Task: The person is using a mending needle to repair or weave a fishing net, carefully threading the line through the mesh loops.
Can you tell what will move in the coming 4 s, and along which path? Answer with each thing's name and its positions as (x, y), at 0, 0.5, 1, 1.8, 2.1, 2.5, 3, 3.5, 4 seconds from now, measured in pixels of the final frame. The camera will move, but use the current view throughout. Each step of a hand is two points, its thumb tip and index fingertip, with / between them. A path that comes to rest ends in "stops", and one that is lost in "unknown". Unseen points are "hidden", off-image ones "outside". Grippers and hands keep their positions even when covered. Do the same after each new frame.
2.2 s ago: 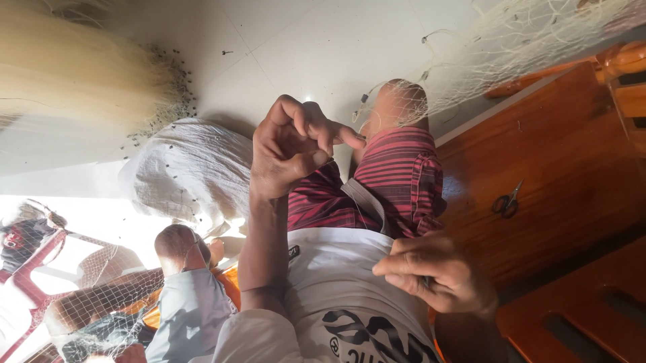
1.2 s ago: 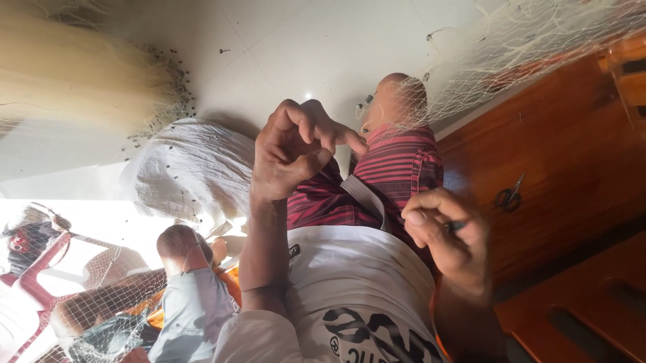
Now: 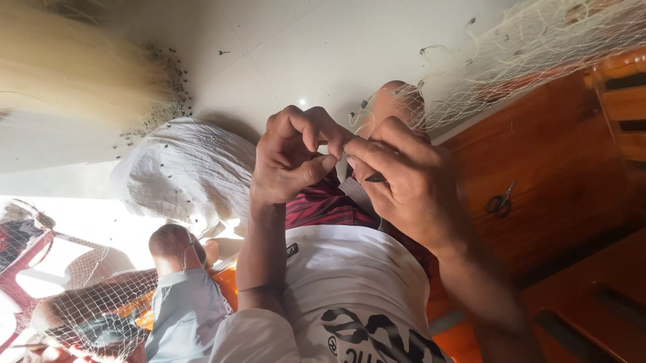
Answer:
pale fishing net with weights: (495, 63) (495, 62) (491, 60) (491, 56) (487, 55) (485, 45) (486, 42) stops
dark mending needle: (376, 177) (391, 165) (416, 181) hidden hidden hidden hidden hidden hidden
left hand: (335, 162)/(308, 149) (336, 162)/(307, 149) (329, 153)/(300, 135) (333, 152)/(307, 138) (330, 148)/(304, 136) (331, 144)/(303, 134) (330, 141)/(303, 131) (330, 133)/(305, 126) (335, 134)/(327, 124)
right hand: (357, 161)/(346, 149) (353, 159)/(355, 153) (369, 173)/(367, 161) (356, 300)/(348, 287) (356, 319)/(350, 315) (348, 345)/(334, 331) (351, 350)/(338, 337) (365, 332)/(354, 327) (363, 301)/(352, 295)

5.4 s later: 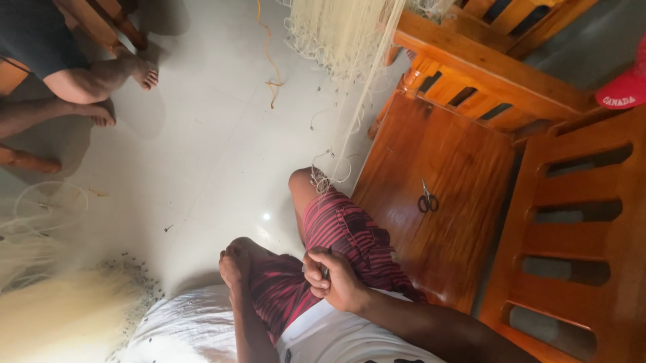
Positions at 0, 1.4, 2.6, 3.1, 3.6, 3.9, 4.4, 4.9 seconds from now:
pale fishing net with weights: (343, 55) (343, 55) (339, 65) (319, 66) (298, 83) (306, 86) (314, 99) (292, 125)
dark mending needle: (324, 271) (312, 254) (300, 250) (317, 252) (316, 269) (313, 272) (318, 275) (315, 279)
left hand: (238, 249)/(237, 247) (250, 249)/(250, 246) (287, 185)/(293, 192) (241, 210)/(249, 209) (232, 235)/(221, 235) (237, 238)/(232, 223) (266, 249)/(248, 221) (266, 261)/(253, 235)
right hand: (313, 253)/(311, 262) (299, 241)/(296, 248) (283, 254)/(285, 257) (299, 259)/(299, 262) (301, 282)/(298, 286) (296, 287)/(295, 292) (301, 288)/(301, 292) (304, 295)/(313, 301)

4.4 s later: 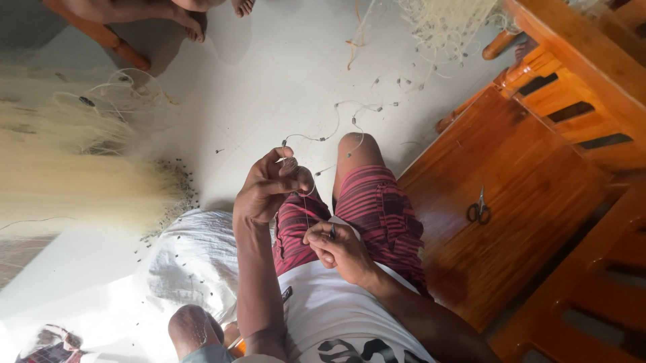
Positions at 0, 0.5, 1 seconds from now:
pale fishing net with weights: (419, 40) (393, 65) (387, 68)
left hand: (297, 186)/(290, 153) (291, 198)/(289, 170) (284, 200)/(279, 169)
right hand: (312, 237)/(310, 241) (311, 245)/(316, 254) (304, 244)/(310, 253)

